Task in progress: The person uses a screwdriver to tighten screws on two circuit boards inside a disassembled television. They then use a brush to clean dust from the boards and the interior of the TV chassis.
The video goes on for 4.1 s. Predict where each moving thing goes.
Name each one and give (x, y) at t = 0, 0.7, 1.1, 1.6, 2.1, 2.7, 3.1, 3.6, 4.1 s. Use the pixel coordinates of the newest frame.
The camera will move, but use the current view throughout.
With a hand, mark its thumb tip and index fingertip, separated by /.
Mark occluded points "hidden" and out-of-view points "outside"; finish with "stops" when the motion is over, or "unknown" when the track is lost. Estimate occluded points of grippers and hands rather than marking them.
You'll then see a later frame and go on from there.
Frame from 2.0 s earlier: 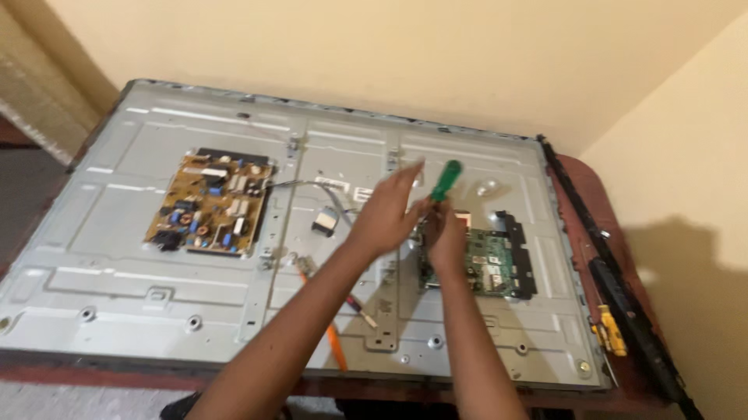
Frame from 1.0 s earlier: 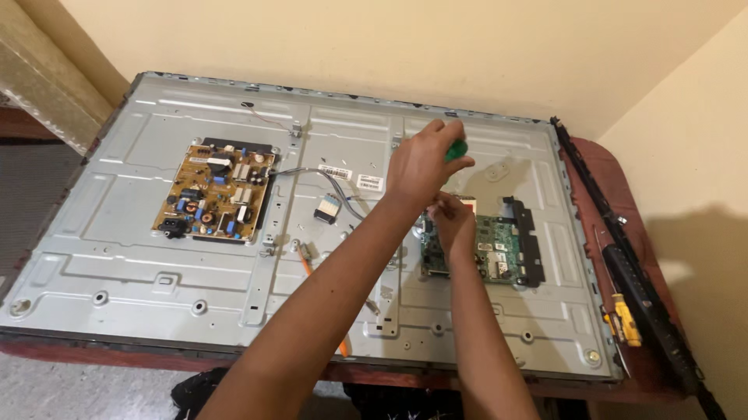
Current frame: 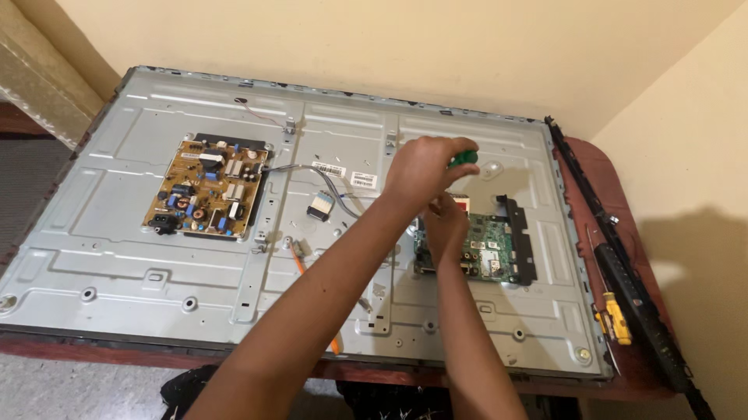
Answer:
left hand: (477, 170)/(472, 147) (465, 161)/(464, 146) (464, 166)/(469, 143) (468, 168)/(467, 156) (472, 165)/(460, 155) (466, 164)/(471, 139) (468, 160)/(465, 142) (463, 163)/(459, 133) (459, 164)/(476, 128)

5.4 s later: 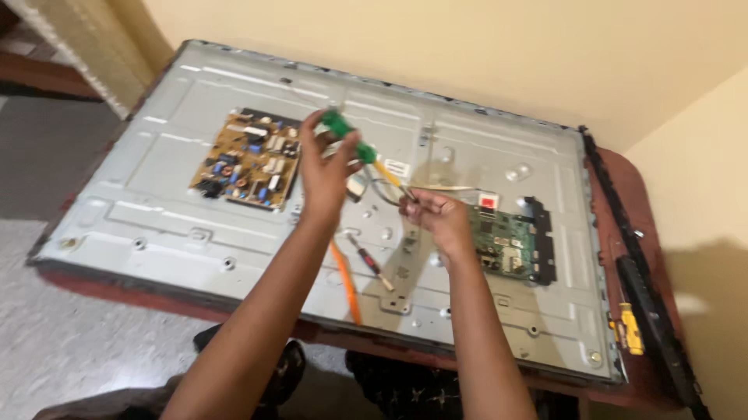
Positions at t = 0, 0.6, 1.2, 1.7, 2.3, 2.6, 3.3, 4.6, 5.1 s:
green-handled screwdriver: (365, 153) (305, 151) (517, 222) (575, 232) (575, 233) (576, 231) (578, 232) (577, 238) hidden
left hand: (352, 138)/(321, 114) (296, 131)/(265, 103) (529, 237)/(517, 200) (587, 248)/(588, 214) (584, 249)/(587, 215) (583, 247)/(586, 215) (581, 246)/(604, 211) (600, 252)/(604, 237) (611, 237)/(624, 206)
right hand: (413, 212)/(413, 195) (381, 244)/(374, 235) (511, 249)/(518, 233) (550, 264)/(552, 250) (547, 263)/(547, 248) (543, 261)/(547, 246) (539, 264)/(545, 250) (557, 258)/(564, 245) (569, 244)/(575, 224)

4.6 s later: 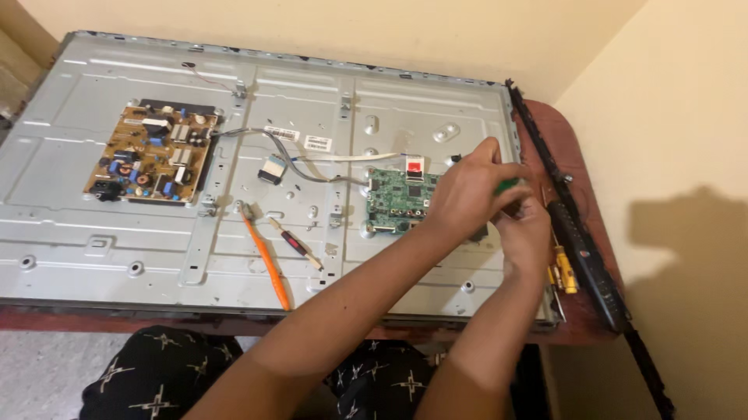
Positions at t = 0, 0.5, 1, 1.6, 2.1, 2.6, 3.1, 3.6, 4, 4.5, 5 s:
green-handled screwdriver: (504, 187) hidden hidden hidden (514, 195) (519, 187) (504, 178) (465, 164) (344, 223) (281, 178) (266, 155)
left hand: (519, 197)/(523, 181) (525, 179)/(535, 145) (521, 181)/(543, 152) (526, 183)/(539, 160) (539, 202)/(558, 182) (522, 199)/(541, 174) (509, 189)/(514, 158) (467, 145)/(471, 113) (341, 202)/(346, 172) (282, 174)/(282, 142) (266, 154)/(264, 123)
right hand: (492, 211)/(498, 197) (496, 194)/(502, 174) (518, 194)/(518, 178) (511, 197)/(515, 178) (532, 198)/(530, 179) (520, 202)/(522, 185) (512, 200)/(510, 187) (479, 229)/(476, 217) (466, 244)/(472, 226) stops

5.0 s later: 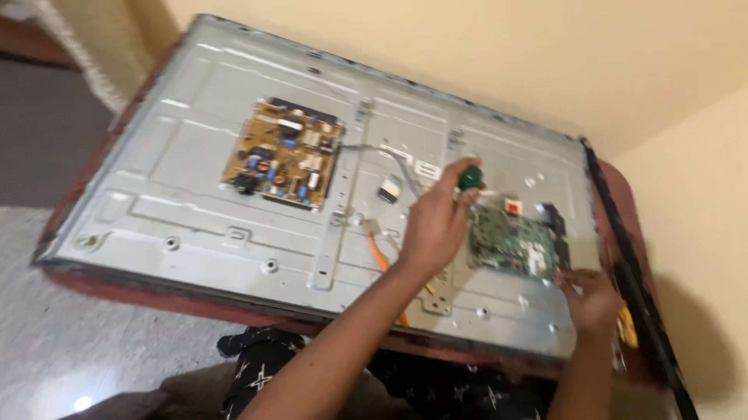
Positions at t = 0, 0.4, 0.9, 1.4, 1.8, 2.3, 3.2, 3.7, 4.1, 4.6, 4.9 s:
green-handled screwdriver: (469, 189) (477, 206) (479, 208) (470, 205) (405, 198) (433, 192) (564, 186) (581, 203) (577, 201) (559, 193) (588, 191)
left hand: (474, 189)/(472, 160) (485, 196)/(486, 168) (489, 199)/(490, 172) (475, 196)/(477, 168) (410, 179)/(407, 151) (450, 176)/(446, 150) (469, 301)/(476, 281) (465, 296)/(469, 279) (466, 294)/(470, 276) (463, 288)/(469, 274) (505, 222)/(510, 200)
right hand: (559, 282)/(565, 273) (552, 288)/(562, 277) (551, 288)/(561, 281) (557, 279)/(565, 279) (417, 230)/(417, 226) (428, 235)/(431, 205) (546, 191)/(543, 192) (561, 205)/(559, 204) (557, 204)/(555, 203) (549, 204)/(544, 197) (563, 200)/(561, 192)

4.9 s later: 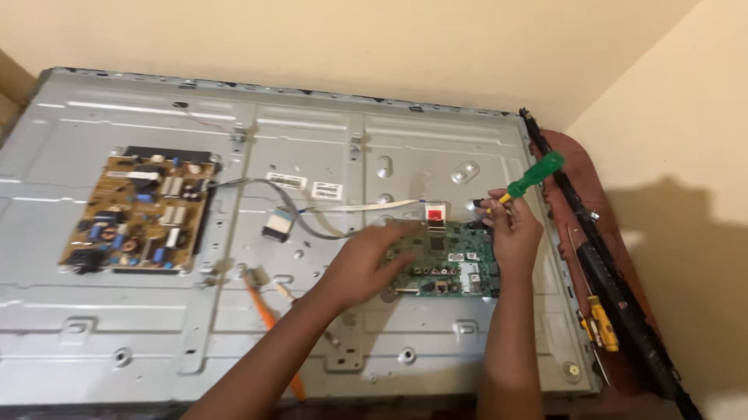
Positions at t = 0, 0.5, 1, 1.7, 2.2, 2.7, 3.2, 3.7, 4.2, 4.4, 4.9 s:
green-handled screwdriver: (519, 187) (531, 172) (523, 186) (519, 182) (526, 186) (531, 181) (459, 268) (459, 268) (459, 268) (459, 268) (468, 277)
left hand: (410, 256)/(416, 225) (539, 177)/(551, 151) (527, 178)/(542, 163) (540, 192)/(537, 146) (542, 192)/(543, 158) (526, 193)/(532, 165) (500, 206)/(513, 189) (462, 227)/(456, 225) (310, 266)/(304, 264) (297, 286)/(292, 280) (433, 265)/(460, 255)
right hand: (493, 202)/(490, 193) (483, 208)/(484, 197) (484, 217)/(494, 204) (499, 216)/(499, 205) (491, 211)/(497, 200) (492, 215)/(495, 201) (496, 211)/(495, 198) (500, 207)/(503, 197) (499, 209)/(501, 199) (496, 210)/(497, 200) (508, 207)/(512, 198)

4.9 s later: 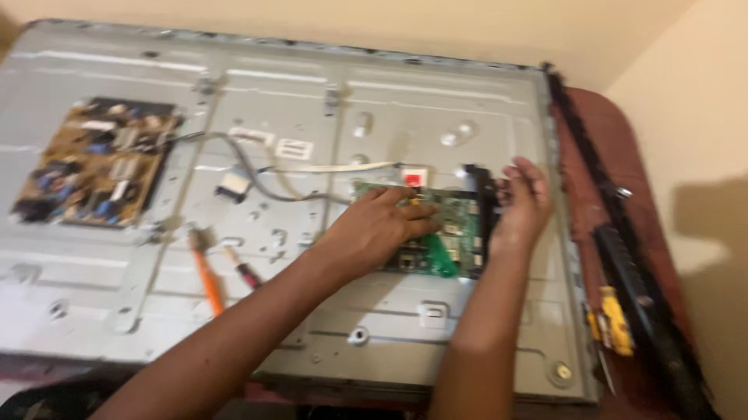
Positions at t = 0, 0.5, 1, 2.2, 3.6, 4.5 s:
green-handled screwdriver: (430, 241) (507, 111) (515, 118) (536, 120) (581, 116) (529, 95)
left hand: (404, 232)/(437, 221) (504, 133)/(498, 98) (518, 134)/(507, 117) (561, 122)/(570, 98) (592, 118)/(633, 76) (561, 82)/(564, 31)
right hand: (512, 174)/(519, 163) (526, 176)/(527, 163) (496, 173)/(494, 160) (493, 171)/(504, 166) (520, 162)/(526, 154) (507, 180)/(509, 167)

